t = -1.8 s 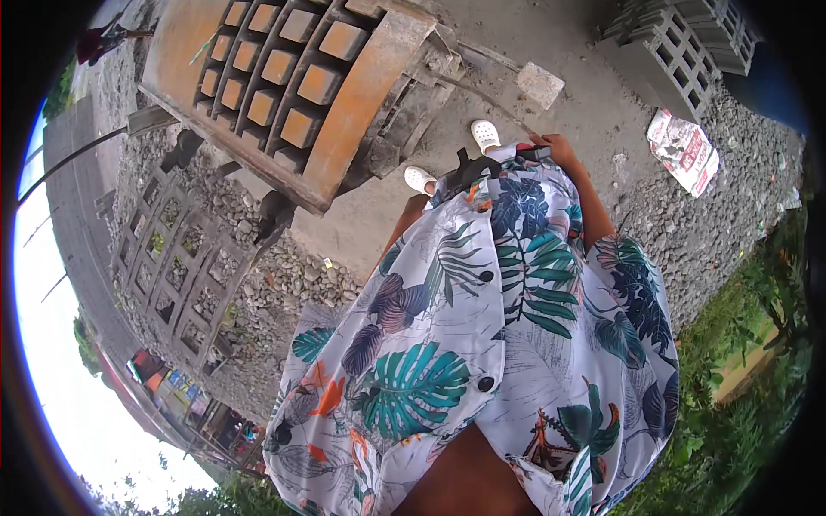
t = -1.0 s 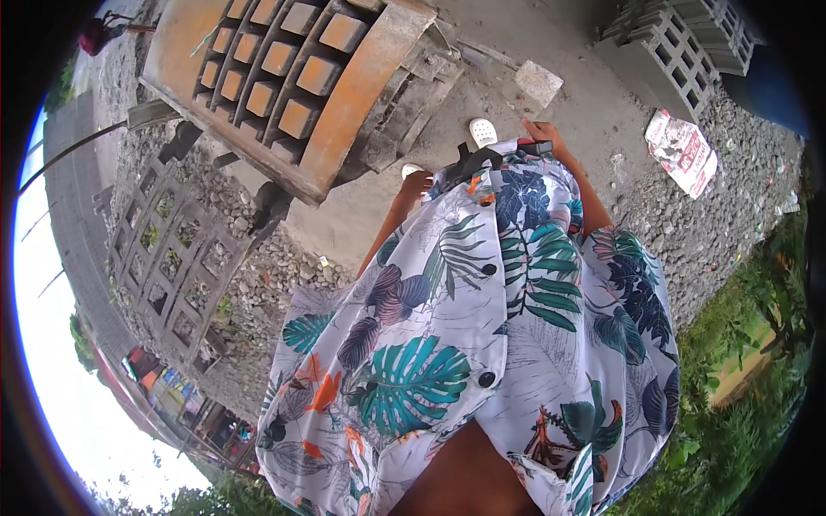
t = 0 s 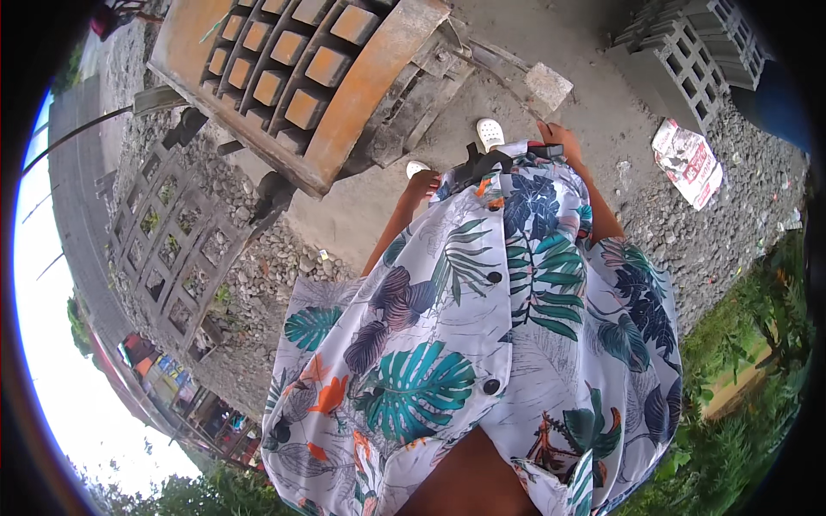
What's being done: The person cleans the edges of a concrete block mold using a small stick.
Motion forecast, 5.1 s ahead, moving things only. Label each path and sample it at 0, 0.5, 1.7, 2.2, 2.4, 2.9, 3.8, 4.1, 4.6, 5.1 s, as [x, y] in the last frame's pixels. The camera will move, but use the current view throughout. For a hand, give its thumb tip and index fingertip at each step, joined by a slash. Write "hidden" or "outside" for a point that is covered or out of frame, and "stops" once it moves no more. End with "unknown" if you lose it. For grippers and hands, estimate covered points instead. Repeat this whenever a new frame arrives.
left hand: [433, 168]/[438, 172] [432, 173]/[437, 175] [426, 185]/[431, 186] [428, 170]/[434, 171] [428, 168]/[435, 170] [427, 167]/[434, 168] [424, 172]/[431, 173] [422, 174]/[430, 174] [422, 173]/[429, 175] [426, 165]/[434, 168]

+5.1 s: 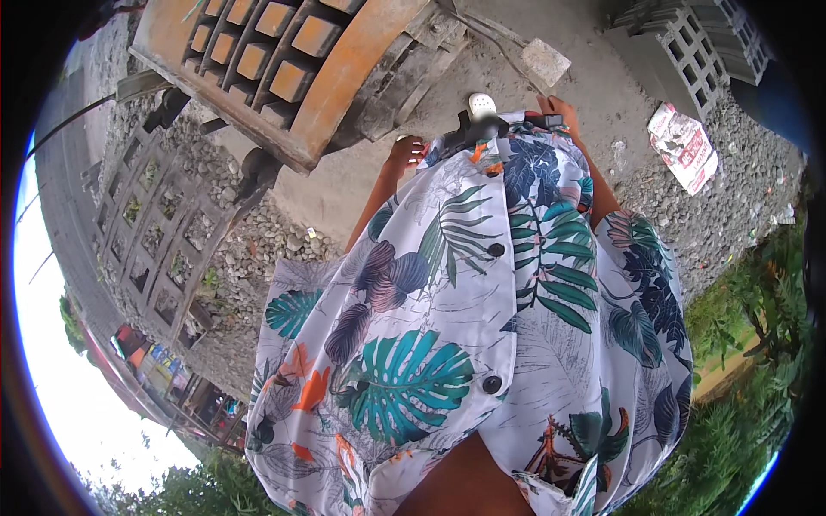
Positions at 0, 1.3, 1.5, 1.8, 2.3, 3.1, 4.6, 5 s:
thin bent gray stick: [503, 53] [523, 59] [515, 62] [516, 59] [510, 69] [503, 85] [348, 122] [340, 134]
left hand: [417, 138]/[425, 142] [427, 137]/[433, 140] [426, 137]/[432, 140] [423, 141]/[430, 142] [421, 144]/[426, 146] [428, 122]/[434, 122] [364, 130]/[364, 136] [345, 127]/[335, 140]
right hand: [539, 100]/[547, 109] [549, 113]/[549, 122] [556, 112]/[553, 127] [549, 115]/[551, 128] [548, 126]/[549, 138] [531, 128]/[535, 137] [396, 174]/[407, 174] [382, 179]/[393, 175]

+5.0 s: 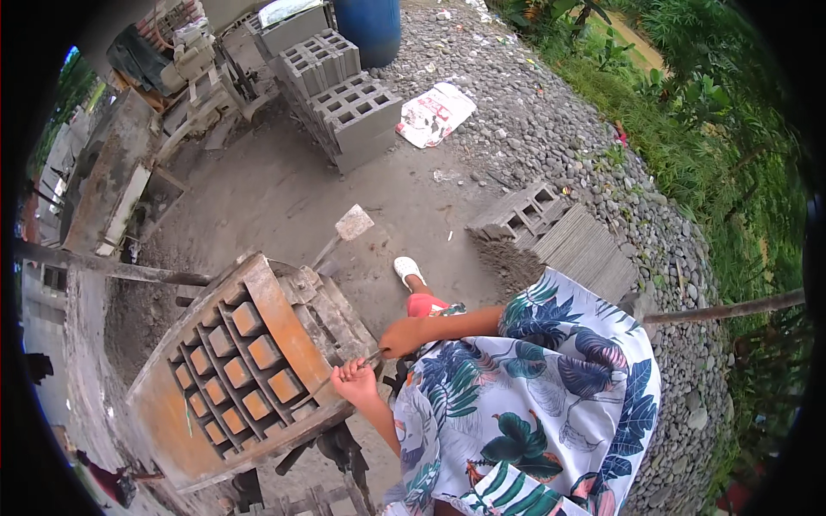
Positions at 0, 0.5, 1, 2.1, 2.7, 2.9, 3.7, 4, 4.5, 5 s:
thin bent gray stick: [339, 373] [346, 378] [343, 381] [338, 367] [340, 371] [342, 365] [352, 376] [334, 374] [328, 397] [337, 403]
left hand: [335, 367]/[343, 379] [339, 366]/[346, 380] [337, 368]/[343, 383] [333, 360]/[339, 375] [338, 360]/[344, 375] [340, 358]/[344, 373] [344, 371]/[355, 382] [337, 369]/[345, 365] [328, 393]/[337, 392] [330, 398]/[337, 394]
right hand: [387, 356]/[391, 350] [393, 358]/[397, 352] [384, 361]/[392, 353] [386, 354]/[394, 346] [391, 354]/[396, 346] [394, 353]/[395, 346] [391, 356]/[401, 353] [379, 351]/[386, 354] [372, 378]/[361, 373] [382, 382]/[372, 378]

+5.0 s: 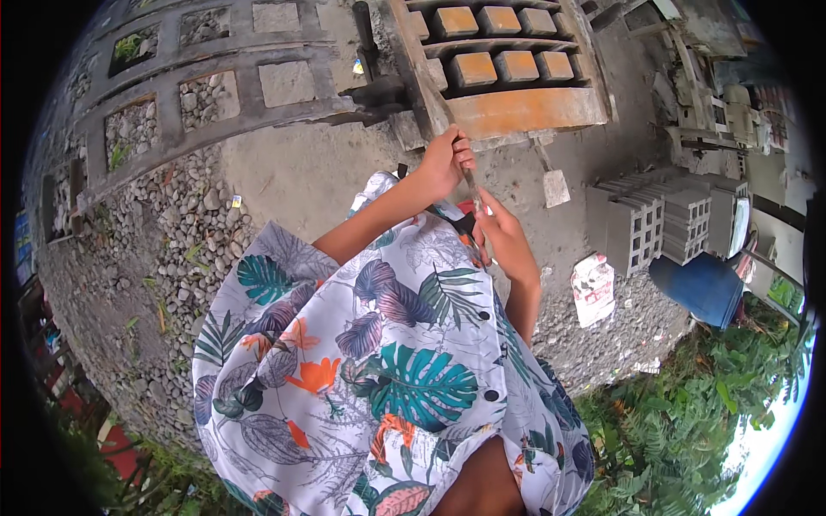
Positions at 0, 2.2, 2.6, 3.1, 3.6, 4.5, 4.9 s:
thin bent gray stick: [456, 135] [435, 117] [455, 125] [455, 129] [449, 119] [477, 121] [466, 116]
left hand: [456, 124]/[460, 136] [440, 98]/[437, 109] [456, 103]/[454, 112] [449, 106]/[448, 115] [448, 98]/[440, 107] [462, 81]/[455, 91] [456, 83]/[442, 92]
right hand: [480, 216]/[474, 195] [466, 198]/[460, 208] [525, 202]/[502, 217] [492, 206]/[488, 216] [465, 196]/[469, 207] [532, 175]/[503, 189] [501, 177]/[487, 192]

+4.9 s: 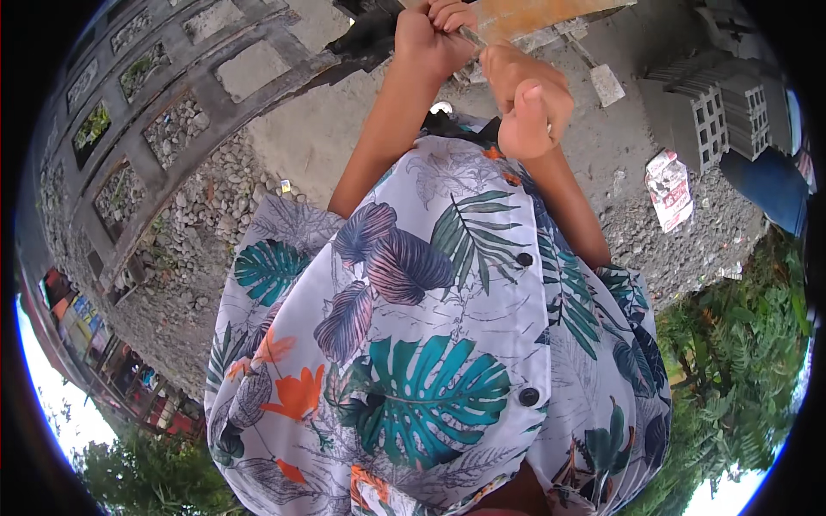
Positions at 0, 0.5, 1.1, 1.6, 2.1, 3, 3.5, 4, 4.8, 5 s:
thin bent gray stick: [458, 26] [421, 24] [446, 44] [472, 52] [427, 12] [182, 155] [280, 113] [201, 187] [242, 112] [242, 107]
left hand: outside/[424, 11] outside/[397, 11] [428, 19]/[435, 30] [467, 37]/[476, 50] outside/[420, 1] [189, 159]/[216, 126] [297, 125]/[319, 123] [221, 193]/[243, 182] [249, 108]/[268, 102] [257, 102]/[274, 100]
right hand: [522, 87]/[516, 110] [443, 97]/[459, 103] [511, 125]/[505, 98] [549, 148]/[538, 115] [468, 69]/[463, 50] [285, 157]/[247, 143] [344, 153]/[329, 148] [280, 204]/[248, 186] [292, 144]/[256, 115] [305, 140]/[270, 109]

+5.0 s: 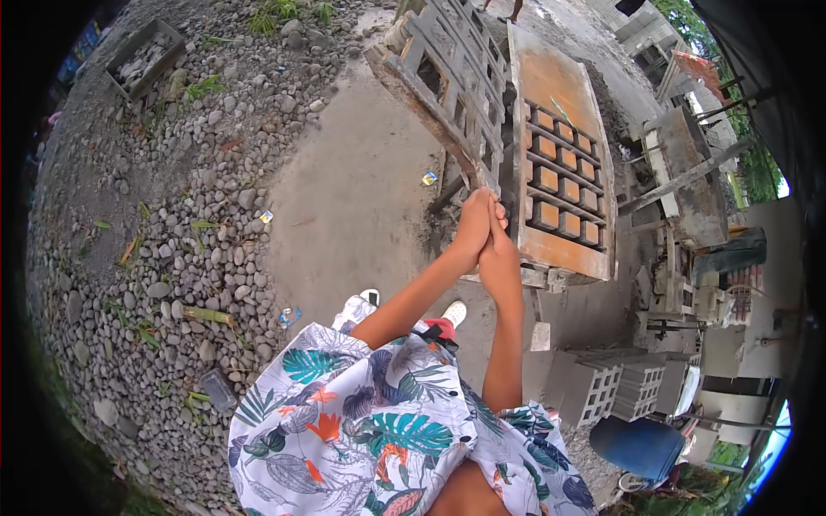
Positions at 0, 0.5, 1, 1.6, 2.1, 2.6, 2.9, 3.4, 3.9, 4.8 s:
thin bent gray stick: [483, 181] [490, 122] [525, 127] [496, 107] [507, 157] [511, 195] [515, 193] [510, 211] [501, 226] [461, 214]
left hand: [487, 189]/[496, 201] [485, 130]/[499, 140] [523, 134]/[544, 145] [495, 114]/[514, 119] [505, 163]/[517, 168] [514, 204]/[522, 211] [512, 206]/[522, 213] [504, 222]/[513, 233] [490, 238]/[498, 252] [443, 202]/[426, 211]
right hand: [489, 235]/[491, 202] [496, 174]/[497, 146] [536, 168]/[532, 145] [504, 138]/[503, 116] [506, 180]/[506, 166] [512, 219]/[513, 206] [512, 219]/[515, 204] [501, 238]/[511, 221] [478, 255]/[493, 239] [476, 217]/[460, 211]

